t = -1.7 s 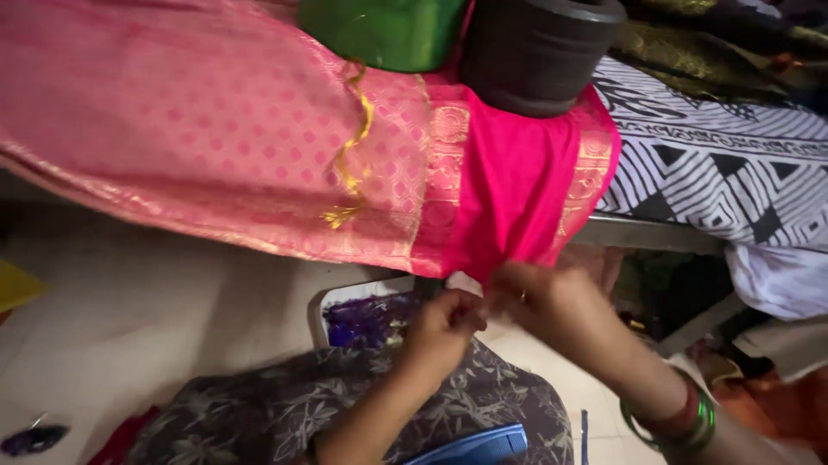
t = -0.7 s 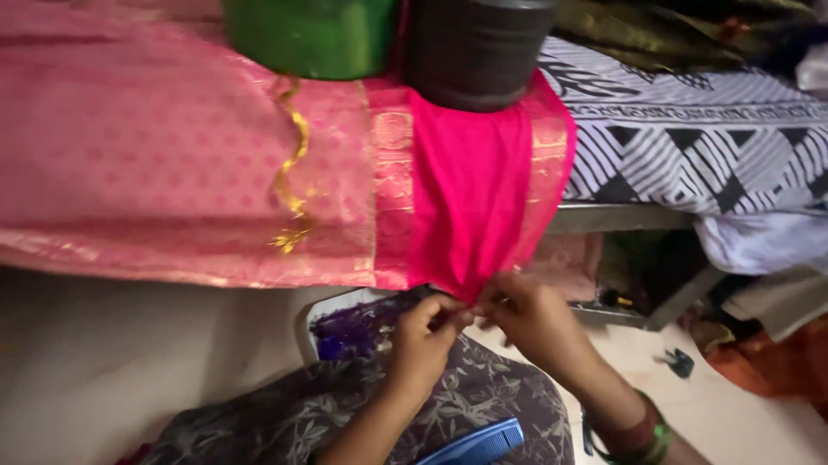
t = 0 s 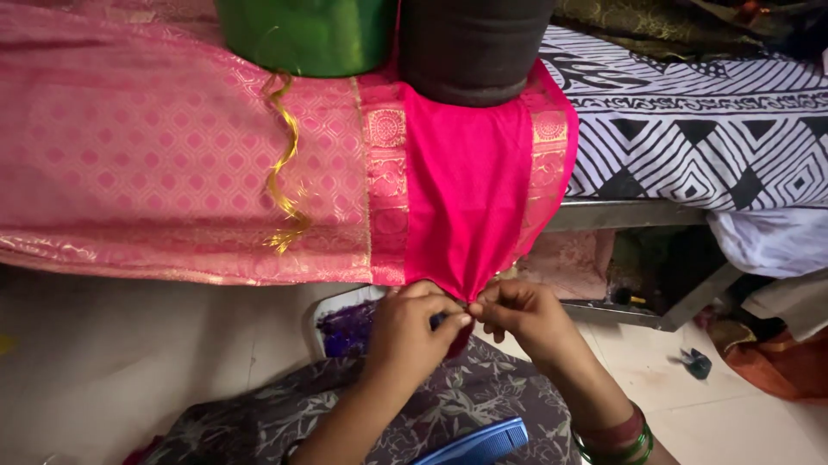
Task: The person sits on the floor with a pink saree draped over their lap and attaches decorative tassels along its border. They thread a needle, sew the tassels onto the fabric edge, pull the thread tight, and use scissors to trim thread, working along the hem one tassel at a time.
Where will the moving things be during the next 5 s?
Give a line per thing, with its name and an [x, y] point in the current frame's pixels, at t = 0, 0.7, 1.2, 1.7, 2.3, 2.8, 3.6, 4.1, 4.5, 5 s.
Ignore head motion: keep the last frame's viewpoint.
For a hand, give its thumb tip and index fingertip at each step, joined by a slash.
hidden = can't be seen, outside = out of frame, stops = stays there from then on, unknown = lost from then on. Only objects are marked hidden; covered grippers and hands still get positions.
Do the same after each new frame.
magenta silk thread bundle: [459, 341] [462, 347] [465, 350] [464, 335] [462, 315] [458, 327] [451, 346] [452, 342] [453, 338] [452, 350]
left hand: [467, 315]/[456, 312] [477, 321]/[473, 313] [467, 313]/[466, 315] [470, 322]/[469, 318] [474, 345]/[467, 329] [456, 318]/[474, 289] [448, 301]/[438, 305] [471, 313]/[473, 305] [450, 304]/[449, 305] [454, 313]/[445, 311]
right hand: [479, 308]/[476, 313] [487, 324]/[487, 315] [487, 322]/[477, 303] [486, 324]/[485, 311] [481, 325]/[477, 320] [485, 320]/[489, 307] [497, 318]/[478, 307] [491, 319]/[491, 309] [469, 306]/[468, 284] [481, 313]/[475, 302]

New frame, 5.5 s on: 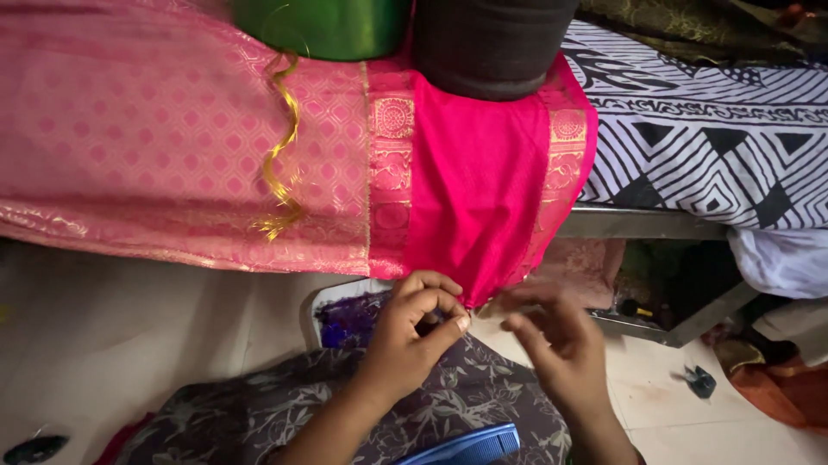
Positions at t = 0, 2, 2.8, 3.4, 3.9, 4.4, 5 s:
pink saree with gold border: [316, 168] [292, 160] [296, 155] [309, 148] [306, 153] [314, 156] [314, 156]
black-handled scissors: hidden hidden [568, 367] [564, 324] [533, 307] [555, 371] hidden
magenta silk thread bundle: hidden [441, 334] [448, 327] [456, 316] [456, 312] [432, 332] [442, 336]
left hand: [466, 323]/[461, 319] [442, 287]/[439, 288] [462, 279]/[458, 265] [460, 291]/[463, 298] [459, 296]/[470, 301] [430, 308]/[438, 308] [446, 296]/[463, 296]
right hand: [509, 319]/[512, 302] outside [590, 419]/[602, 408] [583, 386]/[595, 337] [553, 373]/[570, 321] [579, 430]/[585, 392] [432, 404]/[433, 363]

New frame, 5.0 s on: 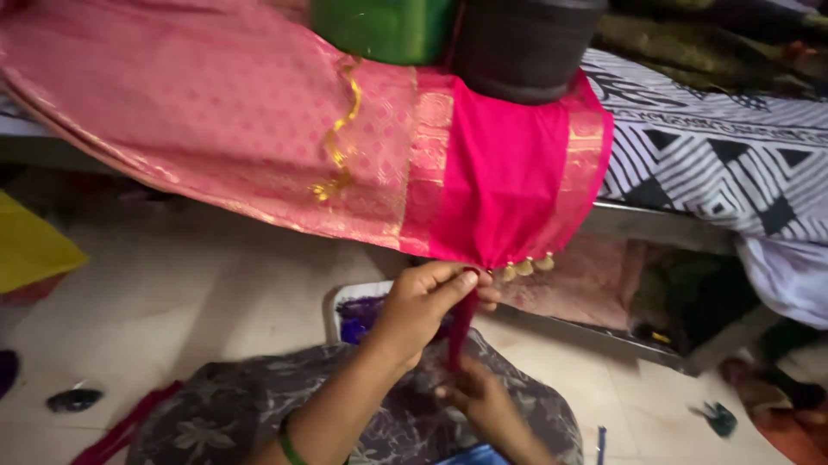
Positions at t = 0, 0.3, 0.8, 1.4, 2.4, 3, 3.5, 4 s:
magenta silk thread bundle: [461, 325] [421, 321] [509, 357] [474, 328] [469, 316] [487, 320] [479, 324] [477, 325]
thin metal needle: hidden hidden [539, 364] hidden hidden hidden [521, 277] [534, 269]
left hand: [470, 279]/[485, 282] [391, 270]/[395, 264] [514, 267]/[515, 261] [482, 283]/[486, 286] [482, 280]/[486, 297] [494, 288]/[502, 302] [484, 281]/[501, 296] [479, 276]/[499, 285]
right hand: [445, 397]/[448, 358] [476, 371]/[477, 367] [546, 372]/[550, 369] [493, 312]/[488, 307] [491, 296]/[489, 292] [523, 298]/[528, 289] [519, 278]/[527, 278] [537, 261]/[538, 263]

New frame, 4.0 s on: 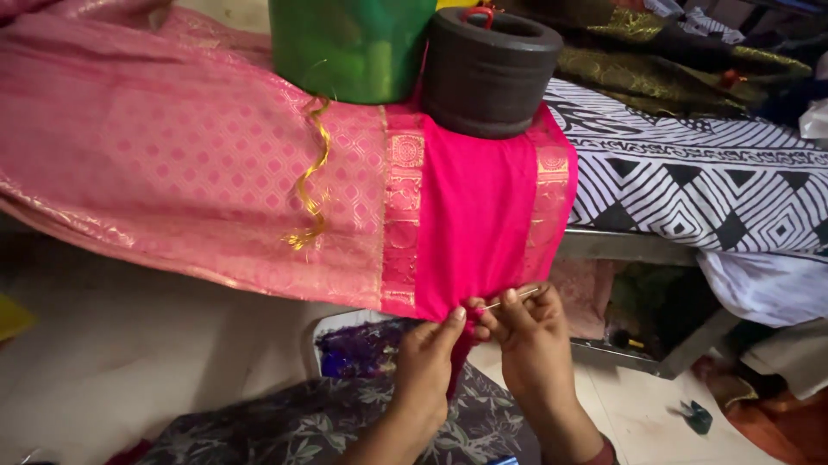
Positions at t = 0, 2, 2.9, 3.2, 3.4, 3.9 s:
blue plastic comb: outside outside outside outside [478, 376] [504, 345]
magenta silk thread bundle: [459, 359] hidden [452, 350] [431, 339] [434, 337] [439, 357]
left hand: [458, 309]/[477, 317] [450, 326]/[454, 326] [457, 313]/[455, 297] [454, 304]/[456, 309] [457, 306]/[459, 314] [453, 307]/[456, 316]

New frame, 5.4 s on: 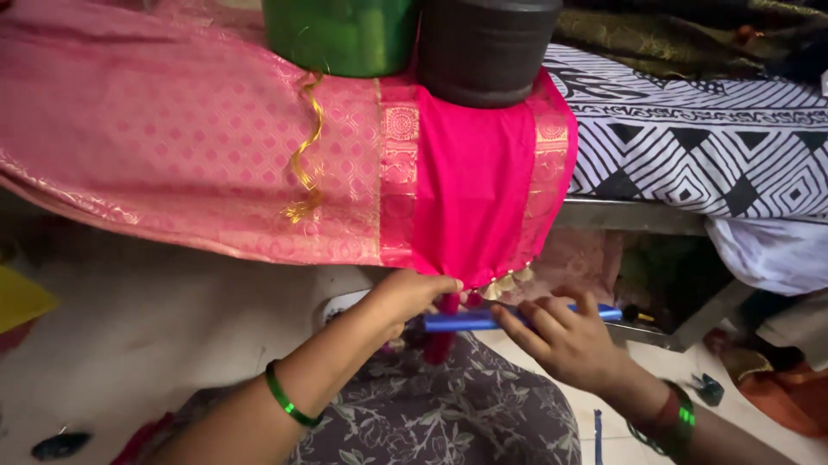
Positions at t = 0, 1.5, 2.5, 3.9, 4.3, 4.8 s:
pink saree with gold border: [329, 168] [360, 187] [349, 184] stops
blue plastic comb: [511, 318] hidden hidden [497, 459] stops
magenta silk thread bundle: [441, 336] [477, 360] hidden [461, 318] [462, 365] [451, 360]
left hand: [457, 285]/[461, 296] [483, 311]/[489, 316] [473, 311]/[478, 317] [457, 302]/[466, 306] [473, 327]/[466, 335] [445, 318]/[447, 324]
right hand: [523, 335]/[496, 308] [504, 278]/[512, 271] [485, 337]/[486, 330] [503, 375]/[498, 348] [493, 314]/[484, 305] [443, 316]/[429, 302]

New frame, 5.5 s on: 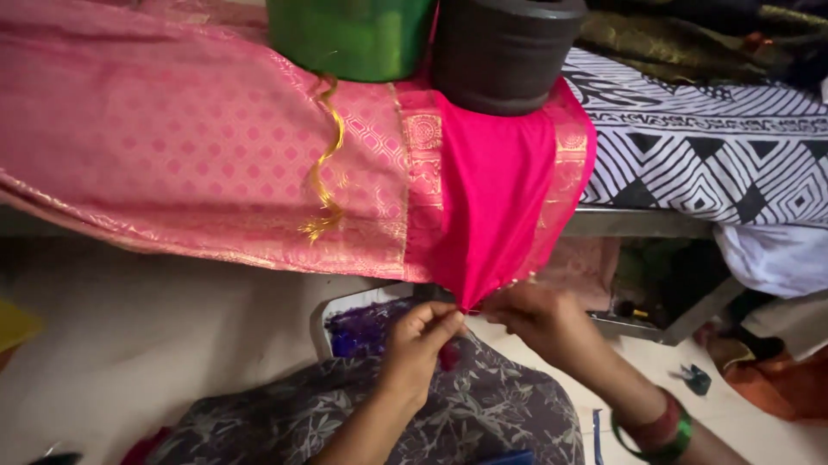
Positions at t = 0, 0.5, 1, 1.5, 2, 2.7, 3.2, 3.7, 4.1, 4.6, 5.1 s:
magenta silk thread bundle: [449, 354] [445, 352] [441, 351] hidden hidden [456, 321] [452, 334] [448, 347] [459, 334] hidden hidden
left hand: [458, 316]/[461, 315] [458, 322]/[456, 317] [455, 318]/[457, 314] [460, 320]/[458, 308] [468, 317]/[457, 313] [439, 297]/[434, 294] [472, 320]/[469, 314] [467, 318]/[465, 313] [456, 312]/[459, 311] [457, 313]/[454, 306] [463, 337]/[465, 331]
right hand: [494, 320]/[491, 314] [455, 301]/[446, 291] [498, 326]/[487, 316] [464, 301]/[452, 290] [482, 308]/[475, 310] [471, 305]/[468, 310] [483, 321]/[483, 313] [487, 317]/[487, 304] [480, 312]/[475, 281] [475, 310]/[472, 299] [481, 294]/[484, 287]

